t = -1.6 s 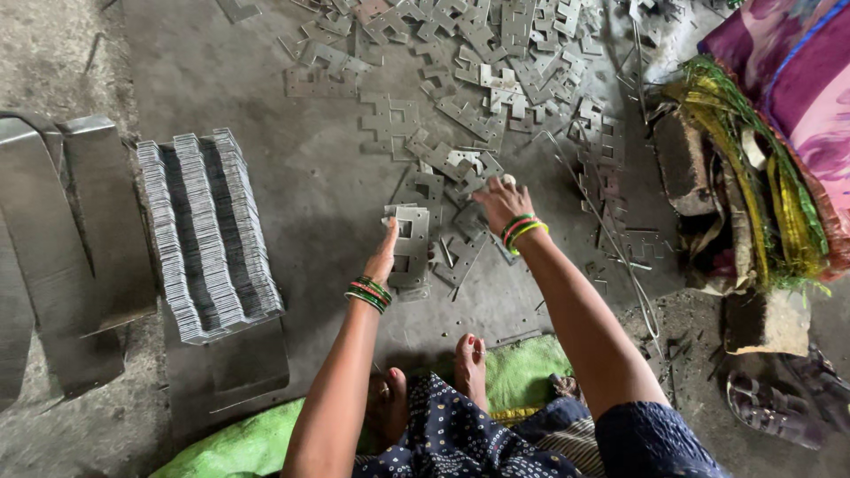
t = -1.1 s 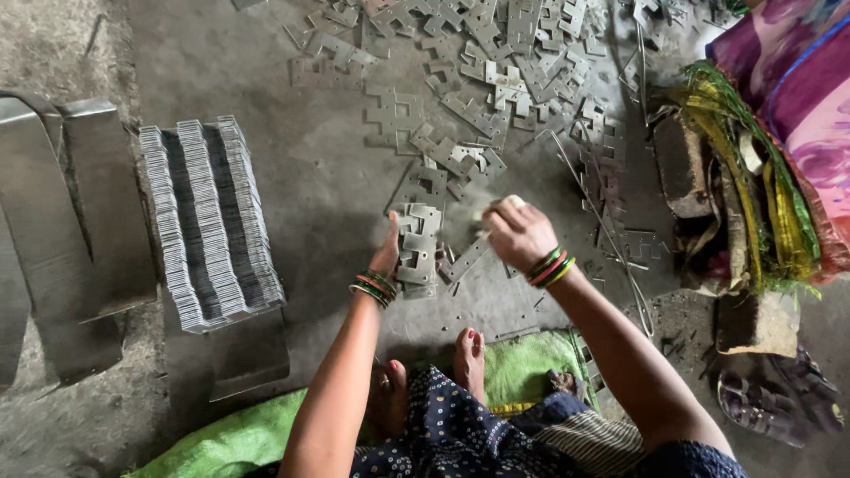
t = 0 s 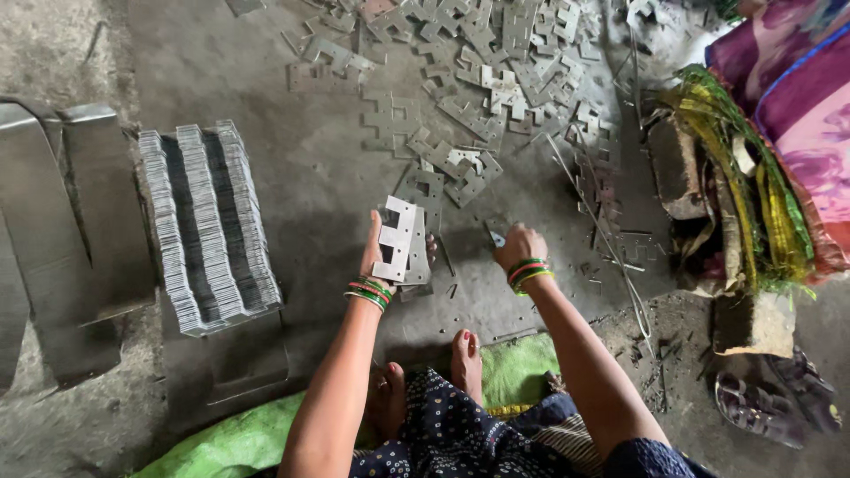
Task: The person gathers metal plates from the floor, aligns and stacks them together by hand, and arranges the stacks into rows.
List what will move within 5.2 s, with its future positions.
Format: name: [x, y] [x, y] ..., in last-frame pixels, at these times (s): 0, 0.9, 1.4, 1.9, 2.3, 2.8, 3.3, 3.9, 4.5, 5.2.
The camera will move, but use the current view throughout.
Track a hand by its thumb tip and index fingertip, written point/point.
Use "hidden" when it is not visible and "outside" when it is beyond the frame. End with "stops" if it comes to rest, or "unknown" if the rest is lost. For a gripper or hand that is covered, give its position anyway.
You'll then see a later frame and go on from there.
bundle of E-shaped metal plates: [402, 243] [401, 241] [389, 237] [385, 232] [397, 237] [388, 235] [381, 237] [393, 243] [383, 237] [368, 242]
E-shaped metal plate: hidden hidden hidden hidden hidden [415, 201] [415, 201] [415, 201] [415, 201] [403, 218]
left hand: [372, 211]/[420, 217] [400, 228]/[403, 223] [388, 230]/[394, 232] [378, 221]/[387, 213] [382, 216]/[395, 215] [347, 205]/[392, 206] [342, 199]/[388, 211] [365, 211]/[388, 211] [372, 215]/[391, 219] [331, 208]/[358, 209]
right hand: [502, 246]/[515, 241] [472, 271]/[470, 256] [451, 173]/[465, 143] [463, 223]/[459, 206] [470, 198]/[468, 181] [474, 225]/[478, 200] [497, 235]/[492, 211] [453, 210]/[467, 195] [444, 236]/[452, 220] [426, 228]/[413, 210]

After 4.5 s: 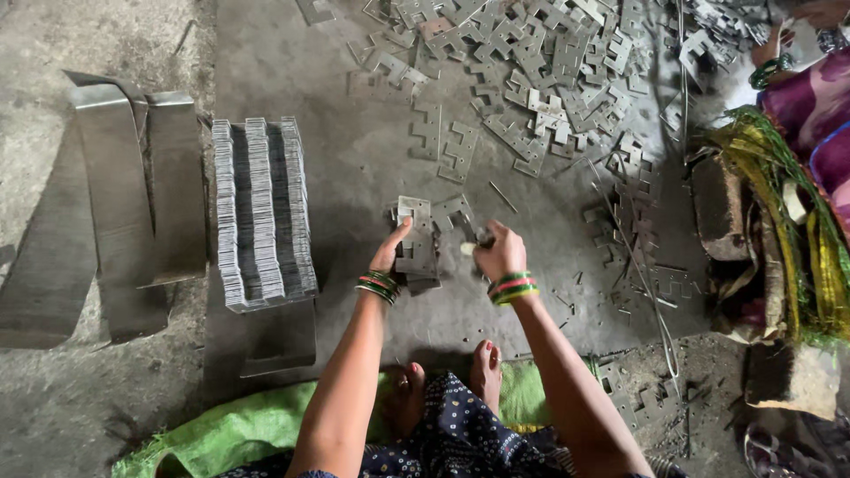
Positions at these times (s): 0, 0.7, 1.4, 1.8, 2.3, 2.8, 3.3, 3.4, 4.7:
bundle of E-shaped metal plates: [417, 242] [403, 244] [403, 229] [406, 213] [423, 219] [442, 245] [472, 264] [469, 273] [447, 265]
E-shaped metal plate: [453, 214] [438, 225] hidden hidden hidden hidden hidden hidden hidden
E-shaped metal plate: hidden hidden hidden [394, 331] [574, 284] hidden hidden hidden hidden
left hand: [409, 219]/[426, 225] [373, 209]/[396, 213] [378, 194]/[409, 205] [376, 178]/[414, 186] [399, 184]/[428, 193] [429, 218]/[447, 224] [452, 271]/[453, 258] [444, 277]/[448, 267] [415, 279]/[419, 256]
right hand: [475, 246]/[485, 231] [458, 237]/[447, 218] [511, 244]/[497, 228] [403, 327]/[407, 314] [583, 288]/[588, 289] [485, 239]/[466, 220] [467, 292]/[503, 239] [461, 294]/[493, 243] [459, 285]/[478, 251]

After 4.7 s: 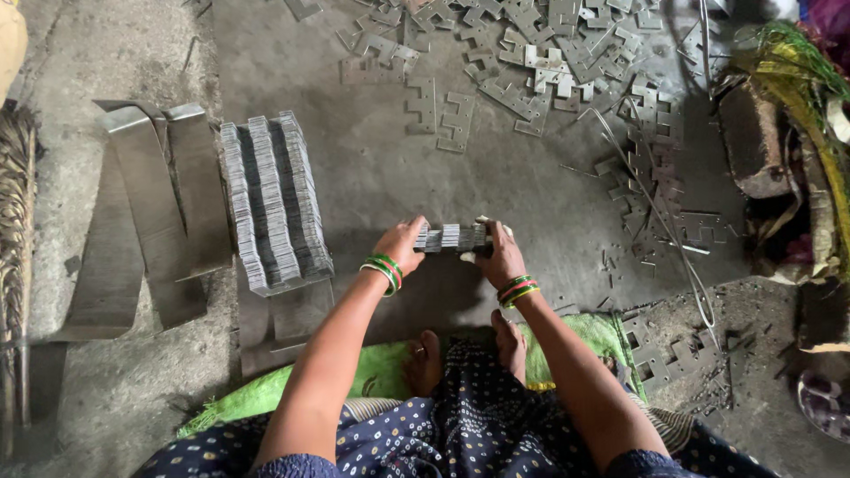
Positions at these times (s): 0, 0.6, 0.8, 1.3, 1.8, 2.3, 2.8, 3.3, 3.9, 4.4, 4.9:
bundle of E-shaped metal plates: [452, 238] [320, 293] [309, 285] [306, 285] hidden hidden hidden hidden hidden hidden hidden
long metal wire tongs: [664, 226] [664, 226] [664, 226] [664, 226] [664, 226] [678, 214] [697, 54] [590, 39] [605, 185] [505, 28] [484, 54]
heap of loose metal plates: [538, 48] [538, 48] [538, 48] [538, 48] [538, 48] [538, 48] [538, 48] [538, 48] [506, 53] [533, 53] [507, 50]
left hand: [421, 254]/[423, 230] [294, 319]/[290, 283] [284, 317]/[269, 266] [291, 311]/[239, 257] [327, 312]/[339, 248] [332, 309]/[343, 259] [334, 311]/[342, 260] [338, 311]/[344, 261] [330, 309]/[344, 256] [335, 312]/[347, 262] [329, 311]/[339, 262]
right hand: [466, 256]/[483, 221] [350, 303]/[355, 267] [340, 298]/[341, 250] [337, 297]/[344, 248] [524, 220]/[525, 208] [698, 278]/[709, 262] [692, 121]/[716, 104] [567, 107]/[585, 103] [653, 266]/[660, 231] [506, 88]/[522, 66] [525, 130]/[532, 117]

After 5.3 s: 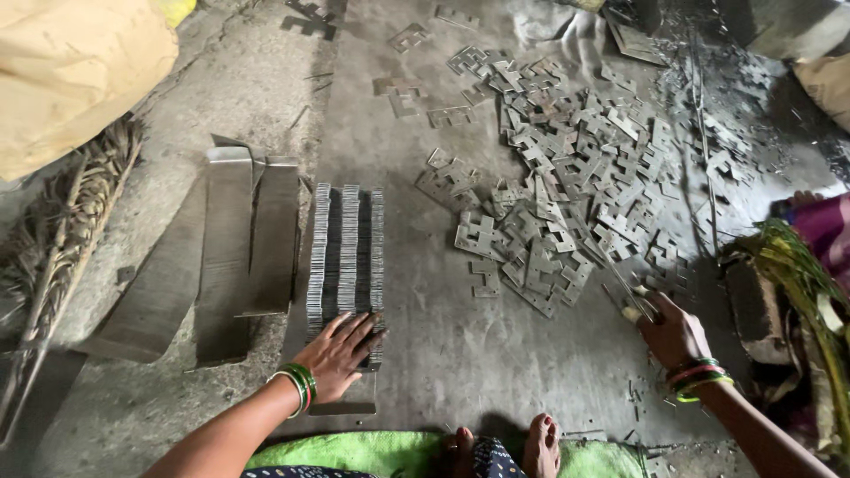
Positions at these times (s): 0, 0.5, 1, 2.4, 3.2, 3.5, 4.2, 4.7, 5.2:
long metal wire tongs: [604, 259] [458, 113] [480, 178] [606, 307] [505, 154] [597, 248] [558, 148] [620, 295] [660, 258]
heap of loose metal plates: [551, 199] [564, 182] [555, 186] [578, 218] [568, 200] [579, 209] [580, 203] [581, 232] [599, 245]
left hand: [363, 376]/[381, 328] [372, 371]/[392, 324] [367, 376]/[389, 326] [373, 373]/[394, 325] [373, 370]/[393, 322] [372, 369]/[393, 321] [380, 367]/[401, 318] stops
right hand: [639, 319]/[646, 294] [462, 160]/[473, 147] [510, 223]/[509, 215] [698, 353]/[687, 341] [529, 204]/[529, 198] [646, 312]/[638, 293] [569, 214]/[567, 202] [685, 357]/[661, 329] [666, 303]/[666, 280]

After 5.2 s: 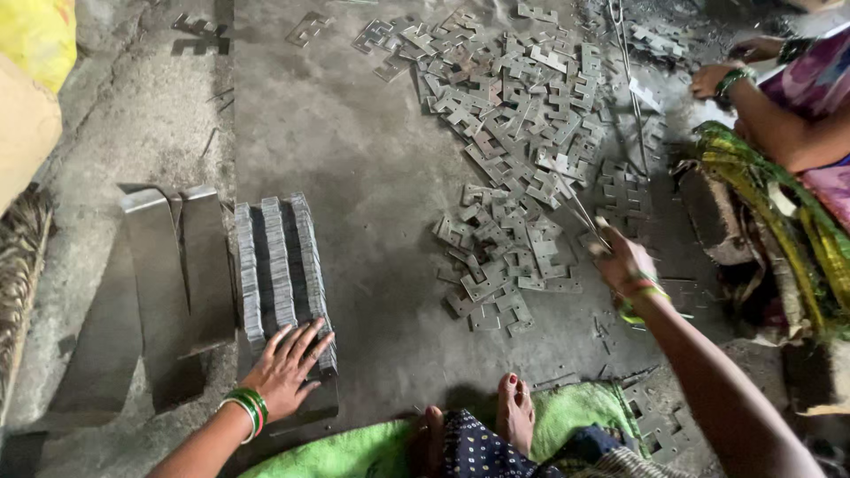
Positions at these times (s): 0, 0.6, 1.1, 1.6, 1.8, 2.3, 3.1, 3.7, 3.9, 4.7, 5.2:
long metal wire tongs: [579, 210] [564, 226] [638, 252] [651, 248] [617, 256] [687, 260] [737, 320] [720, 437] [690, 434] stops
shiny E-shaped metal plates: hidden hidden hidden hidden hidden hidden hidden hidden hidden [573, 255] [534, 215]
heap of loose metal plates: [511, 212] [504, 222] [505, 247] [499, 252] [498, 257] [471, 227] stops
left hand: [317, 384]/[333, 330] [317, 382]/[332, 329] [327, 377]/[339, 327] [329, 372]/[340, 321] [330, 372]/[342, 321] [334, 371]/[343, 322] [328, 370]/[341, 320] [340, 365]/[346, 320] [454, 319]/[454, 300] [563, 241]/[570, 228] [526, 214]/[521, 213]
right hand: [600, 252]/[597, 229] [589, 289]/[584, 268] [663, 311]/[656, 283] [680, 299]/[671, 285] [652, 321]/[645, 294] [751, 330]/[740, 301] [785, 390]/[783, 363] [753, 448]/[766, 425] [709, 340]/[709, 316] [638, 265]/[639, 252] [587, 237]/[593, 224]

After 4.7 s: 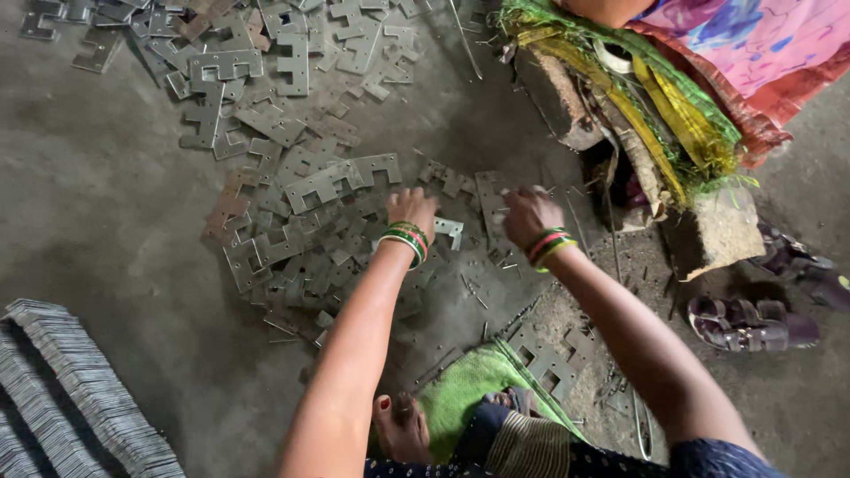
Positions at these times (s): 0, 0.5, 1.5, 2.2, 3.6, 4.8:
shiny E-shaped metal plates: [445, 231] [371, 225] [372, 313] [331, 311] hidden hidden
left hand: [428, 219]/[431, 201] [359, 230]/[356, 226] [355, 311]/[353, 300] [323, 313]/[326, 310] unknown
right hand: [510, 219]/[508, 203] [450, 207]/[451, 189] [526, 239]/[524, 219] [556, 249]/[537, 227] [293, 452]/[269, 456] [654, 378]/[610, 366]

